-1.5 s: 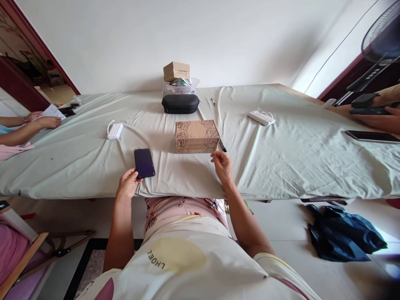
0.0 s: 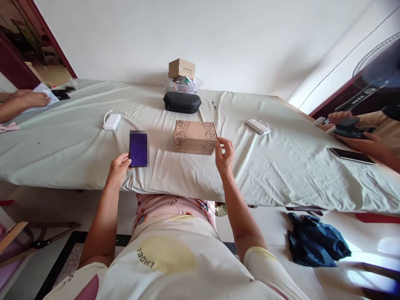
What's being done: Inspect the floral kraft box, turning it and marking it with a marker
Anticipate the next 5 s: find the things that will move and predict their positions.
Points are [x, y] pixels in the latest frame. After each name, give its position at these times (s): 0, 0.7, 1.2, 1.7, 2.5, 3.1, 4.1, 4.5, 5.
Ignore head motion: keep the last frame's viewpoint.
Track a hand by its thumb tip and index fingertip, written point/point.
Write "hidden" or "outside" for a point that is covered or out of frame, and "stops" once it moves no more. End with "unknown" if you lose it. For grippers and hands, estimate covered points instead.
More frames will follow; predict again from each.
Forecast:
floral kraft box: [195, 137] [195, 136] [196, 136] [195, 133] [188, 135] [186, 138] [188, 135] [187, 132] [193, 135]
smartphone with purple screen: [138, 149] [143, 152] [147, 151] stops
left hand: [131, 160]/[132, 154] [136, 157]/[136, 154] [137, 151]/[139, 148] [179, 138]/[173, 133] [175, 148]/[164, 137] [173, 147]/[163, 134] [180, 148]/[177, 141] [178, 147]/[177, 144] [176, 146]/[176, 142]
right hand: [217, 143]/[214, 139] [212, 139]/[210, 137] [212, 140]/[211, 136] [209, 145]/[219, 135] [201, 152]/[206, 142] [206, 147]/[205, 145] [192, 158]/[197, 156] [198, 149]/[200, 147] [210, 145]/[208, 143]

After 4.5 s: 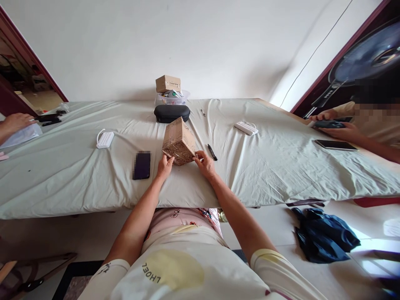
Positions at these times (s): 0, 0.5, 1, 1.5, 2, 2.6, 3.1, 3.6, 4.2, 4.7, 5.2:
left hand: [173, 156]/[172, 154] [171, 156]/[170, 152] [168, 158]/[168, 161] [170, 159]/[169, 163] [174, 156]/[169, 147] [173, 158]/[171, 154] [175, 164]/[174, 162] [174, 163]/[174, 167] [178, 160]/[166, 145] [171, 157]/[166, 148] [168, 162]/[169, 160]
right hand: [193, 157]/[194, 154] [203, 152]/[201, 150] [194, 160]/[196, 161] [197, 157]/[197, 155] [206, 151]/[205, 150] [199, 154]/[204, 143] [194, 157]/[197, 150] [195, 161]/[194, 152] [202, 156]/[199, 151] [199, 154]/[197, 152] [197, 156]/[196, 149]

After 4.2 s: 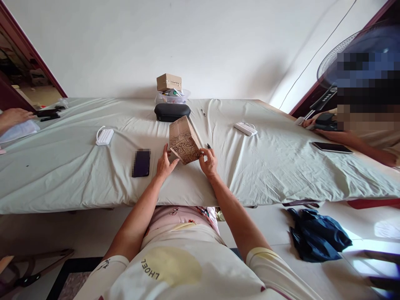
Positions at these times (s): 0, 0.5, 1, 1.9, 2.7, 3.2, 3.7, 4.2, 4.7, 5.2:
left hand: [177, 159]/[166, 144] [171, 156]/[165, 147] [167, 161]/[168, 159] [166, 161]/[167, 162] [166, 151]/[166, 154] [166, 153]/[161, 145] [167, 156]/[167, 151] [170, 160]/[170, 158] [172, 163]/[172, 163] [166, 151]/[164, 147]
right hand: [202, 155]/[198, 150] [199, 154]/[196, 151] [197, 155]/[196, 148] [192, 161]/[198, 162] [194, 162]/[195, 160] [199, 155]/[197, 155] [192, 157]/[193, 155] [190, 161]/[193, 162] [194, 160]/[194, 160] [204, 153]/[204, 154]

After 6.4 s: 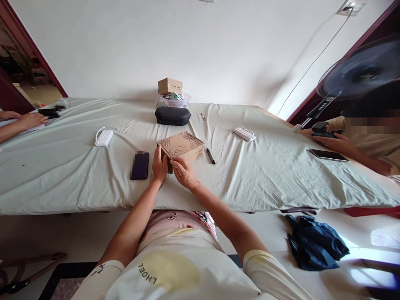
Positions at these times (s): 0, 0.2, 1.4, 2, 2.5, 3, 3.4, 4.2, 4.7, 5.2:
left hand: [165, 155]/[161, 145] [165, 155]/[168, 147] [171, 165]/[167, 154] [167, 155]/[163, 150] [169, 162]/[164, 151] [164, 156]/[164, 150] [173, 157]/[168, 148] [169, 157]/[171, 152] [172, 159]/[175, 152] [177, 160]/[179, 155]
right hand: [175, 167]/[169, 161] [171, 166]/[164, 157] [200, 162]/[201, 153] [204, 157]/[206, 147] [197, 163]/[199, 152] [207, 156]/[206, 151] [193, 162]/[191, 157] [195, 159]/[196, 154] [181, 173]/[175, 164] [201, 160]/[198, 150]

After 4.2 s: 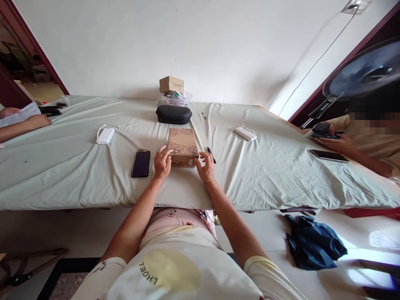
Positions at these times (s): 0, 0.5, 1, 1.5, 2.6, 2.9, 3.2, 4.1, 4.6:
left hand: [170, 155]/[172, 151] [173, 157]/[176, 151] [178, 159]/[180, 154] [170, 156]/[168, 145] [167, 155]/[164, 150] [169, 156]/[167, 148] [177, 157]/[175, 148] [171, 161]/[167, 146] [171, 161]/[166, 145]
right hand: [196, 158]/[197, 153] [181, 172]/[176, 162] [202, 158]/[199, 149] [204, 158]/[207, 147] [201, 158]/[209, 146] [205, 158]/[206, 149] [196, 158]/[195, 149] [203, 158]/[206, 145] [200, 161]/[208, 146]

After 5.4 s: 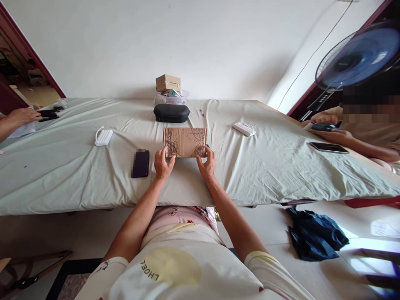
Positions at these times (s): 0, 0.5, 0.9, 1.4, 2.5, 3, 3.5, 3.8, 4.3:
left hand: [174, 155]/[167, 146] [181, 156]/[168, 147] [166, 153]/[166, 149] [167, 160]/[163, 153] [171, 153]/[169, 146] [182, 156]/[183, 147] [177, 156]/[177, 147] [173, 156]/[172, 145] [170, 157]/[167, 144]
right hand: [197, 155]/[203, 146] [191, 156]/[201, 146] [204, 152]/[204, 150] [199, 160]/[199, 155] [207, 153]/[205, 148] [197, 156]/[192, 147] [198, 157]/[193, 146] [198, 157]/[194, 146] [201, 157]/[199, 145]

